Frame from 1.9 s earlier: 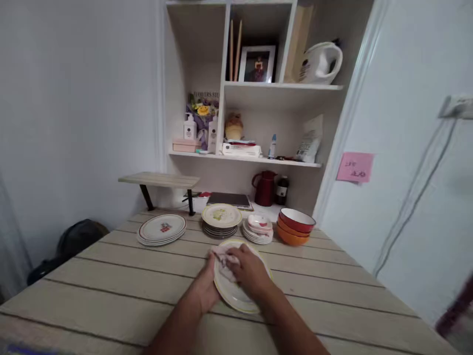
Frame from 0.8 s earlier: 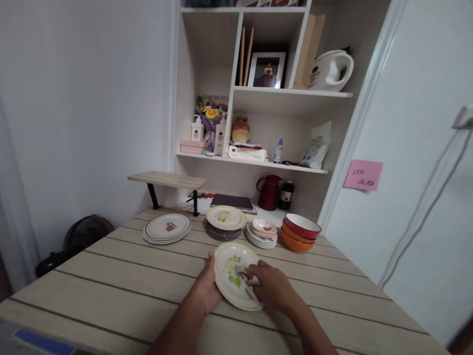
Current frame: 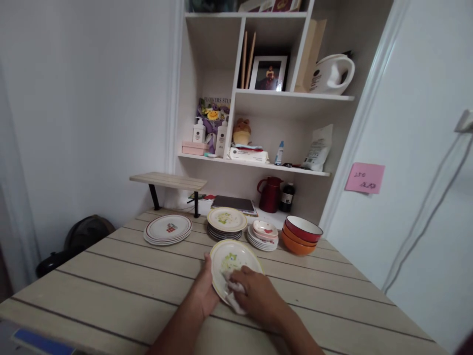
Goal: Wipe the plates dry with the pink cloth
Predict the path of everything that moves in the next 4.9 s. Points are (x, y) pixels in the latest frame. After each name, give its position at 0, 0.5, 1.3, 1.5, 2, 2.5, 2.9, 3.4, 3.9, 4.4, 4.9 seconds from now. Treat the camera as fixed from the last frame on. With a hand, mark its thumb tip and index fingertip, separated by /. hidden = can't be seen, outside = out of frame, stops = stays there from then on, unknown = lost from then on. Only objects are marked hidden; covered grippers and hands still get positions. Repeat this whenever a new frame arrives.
yellow-rimmed floral plate: (236, 272) (240, 279) (240, 280) (245, 280) (235, 272) (248, 287) (231, 268) (247, 287) (228, 265) (237, 275) (241, 279)
pink cloth: (234, 294) (249, 273) (248, 290) (227, 285) (249, 269) (234, 261) (237, 277) (247, 263) (228, 294) (245, 264) (223, 278)
left hand: (212, 254)/(234, 255) (217, 256)/(236, 257) (217, 255)/(238, 258) (220, 253)/(241, 259) (216, 254)/(232, 253) (223, 252)/(244, 255) (210, 251)/(230, 249) (225, 255)/(245, 260) (208, 251)/(227, 249) (217, 253)/(232, 253) (217, 253)/(234, 254)
right hand: (238, 293)/(230, 284) (252, 276)/(249, 270) (249, 292)/(245, 283) (228, 287)/(225, 276) (253, 271)/(249, 262) (234, 260)/(232, 240) (237, 283)/(232, 263) (246, 260)/(243, 245) (223, 292)/(214, 270) (246, 266)/(245, 251) (221, 281)/(215, 259)

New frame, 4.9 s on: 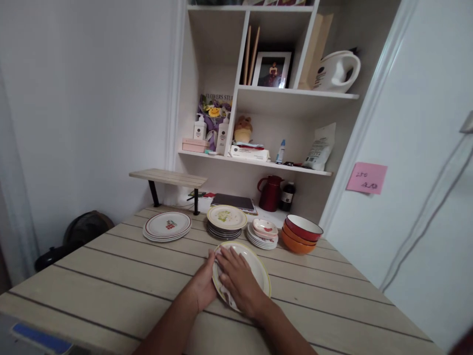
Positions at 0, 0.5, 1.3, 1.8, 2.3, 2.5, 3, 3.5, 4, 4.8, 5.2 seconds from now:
yellow-rimmed floral plate: (241, 277) (228, 268) (229, 267) (238, 273) (232, 268) (238, 274) (232, 265) (231, 270) (242, 281) (239, 278) (227, 270)
pink cloth: (222, 276) (235, 275) (241, 277) (237, 260) (231, 282) (225, 272) (225, 289) (240, 267) (234, 265) (235, 263) (235, 275)
right hand: (220, 279)/(215, 256) (236, 280)/(231, 261) (239, 277)/(240, 264) (235, 259)/(233, 246) (227, 284)/(222, 263) (224, 271)/(220, 254) (222, 289)/(219, 265) (239, 272)/(240, 257) (233, 264)/(231, 248) (232, 260)/(229, 245) (235, 275)/(237, 260)

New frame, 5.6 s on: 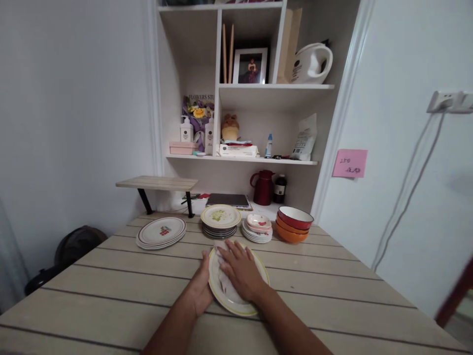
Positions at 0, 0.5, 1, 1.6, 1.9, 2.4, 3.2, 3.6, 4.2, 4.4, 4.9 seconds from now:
yellow-rimmed floral plate: (238, 279) (223, 265) (230, 269) (236, 277) (232, 274) (237, 281) (236, 276) (231, 270) (225, 268) (229, 266) (231, 273)
pink cloth: (224, 269) (223, 290) (239, 265) (228, 262) (238, 269) (230, 259) (235, 261) (226, 294) (237, 278) (220, 293) (239, 271)
left hand: (212, 254)/(230, 252) (197, 253)/(219, 249) (207, 252)/(222, 247) (215, 253)/(228, 251) (211, 255)/(225, 251) (216, 254)/(230, 251) (214, 255)/(228, 252) (208, 255)/(224, 252) (203, 255)/(220, 249) (205, 254)/(222, 249) (210, 255)/(225, 250)
right hand: (223, 266)/(219, 250) (220, 287)/(219, 268) (237, 263)/(240, 249) (225, 261)/(225, 245) (235, 270)/(239, 255) (228, 257)/(228, 242) (232, 260)/(233, 244) (222, 293)/(221, 269) (236, 279)/(238, 261) (216, 294)/(214, 267) (238, 267)/(240, 253)

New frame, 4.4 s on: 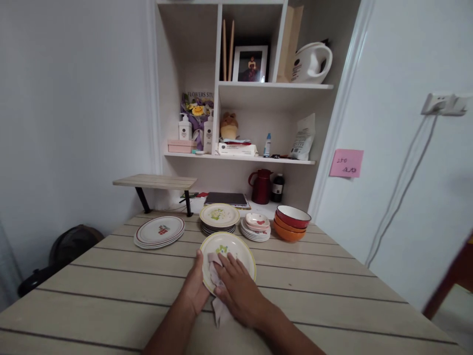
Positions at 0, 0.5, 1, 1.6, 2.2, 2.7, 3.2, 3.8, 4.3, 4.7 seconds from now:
yellow-rimmed floral plate: (228, 264) (230, 271) (237, 278) (236, 272) (224, 265) (233, 272) (236, 274) (226, 267) (233, 274) (228, 271)
pink cloth: (220, 291) (238, 269) (228, 277) (219, 295) (225, 283) (237, 264) (221, 290) (225, 297) (238, 265) (242, 276)
left hand: (204, 252)/(221, 248) (210, 253)/(224, 249) (213, 253)/(228, 250) (212, 253)/(229, 253) (200, 252)/(219, 248) (210, 253)/(225, 249) (212, 252)/(228, 250) (203, 252)/(221, 250) (210, 254)/(227, 251) (206, 254)/(221, 251)
right hand: (215, 292)/(213, 265) (237, 265)/(239, 252) (223, 264)/(220, 248) (215, 290)/(212, 261) (223, 287)/(223, 263) (235, 259)/(236, 243) (217, 279)/(214, 255) (221, 290)/(220, 264) (236, 263)/(237, 247) (250, 247)/(246, 241)

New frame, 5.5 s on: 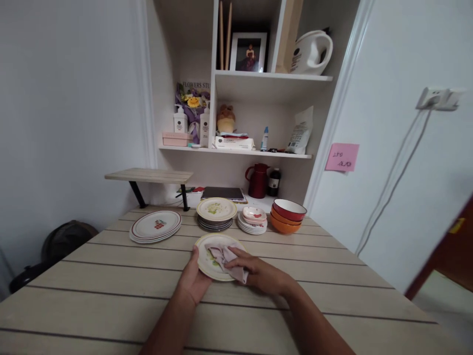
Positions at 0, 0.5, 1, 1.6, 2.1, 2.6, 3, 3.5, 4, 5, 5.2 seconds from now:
yellow-rimmed floral plate: (221, 256) (222, 257) (224, 259) (228, 261) (227, 264) (225, 261) (225, 262) (228, 262) stops
pink cloth: (229, 262) (236, 276) (237, 280) (243, 255) (230, 271) (233, 268) (231, 276) (239, 266) (224, 261) (241, 257) (227, 273)
left hand: (201, 247)/(212, 242) (206, 246)/(218, 245) (211, 247)/(224, 243) (213, 250)/(220, 248) (213, 247)/(223, 245) (212, 246)/(223, 244) (213, 247)/(223, 245) (212, 247)/(223, 246) (216, 247)/(226, 244) (211, 245)/(224, 244) (212, 245)/(228, 244)
right hand: (241, 282)/(226, 270) (244, 256)/(238, 250) (240, 274)/(233, 255) (247, 250)/(255, 247) (248, 267)/(239, 270) (240, 254)/(246, 257) (241, 268)/(234, 260) (254, 259)/(239, 238) (231, 271)/(218, 257) (251, 264)/(238, 254) (237, 284)/(218, 273)

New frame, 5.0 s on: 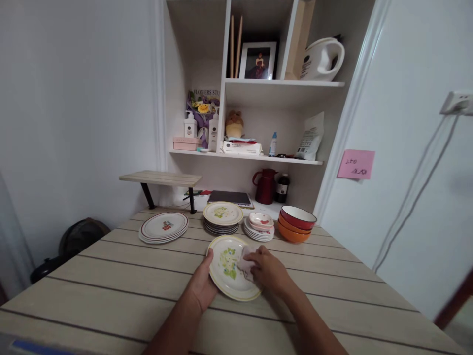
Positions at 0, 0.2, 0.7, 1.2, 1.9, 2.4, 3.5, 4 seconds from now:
yellow-rimmed floral plate: (235, 267) (235, 266) (234, 267) (242, 274) (243, 279) (233, 264) (243, 276) (236, 269)
pink cloth: (247, 263) (232, 278) (241, 259) (234, 251) (232, 258) (229, 273) (247, 254) (230, 260)
left hand: (216, 249)/(230, 248) (218, 249)/(233, 249) (217, 250)/(229, 248) (220, 248)/(236, 250) (221, 250)/(238, 252) (214, 246)/(232, 247) (224, 252)/(239, 251) (221, 251)/(235, 251)
right hand: (257, 271)/(243, 260) (242, 291)/(223, 278) (247, 268)/(237, 256) (239, 266)/(228, 251) (238, 269)/(227, 255) (238, 286)/(225, 272) (254, 260)/(247, 248) (237, 272)/(225, 257)

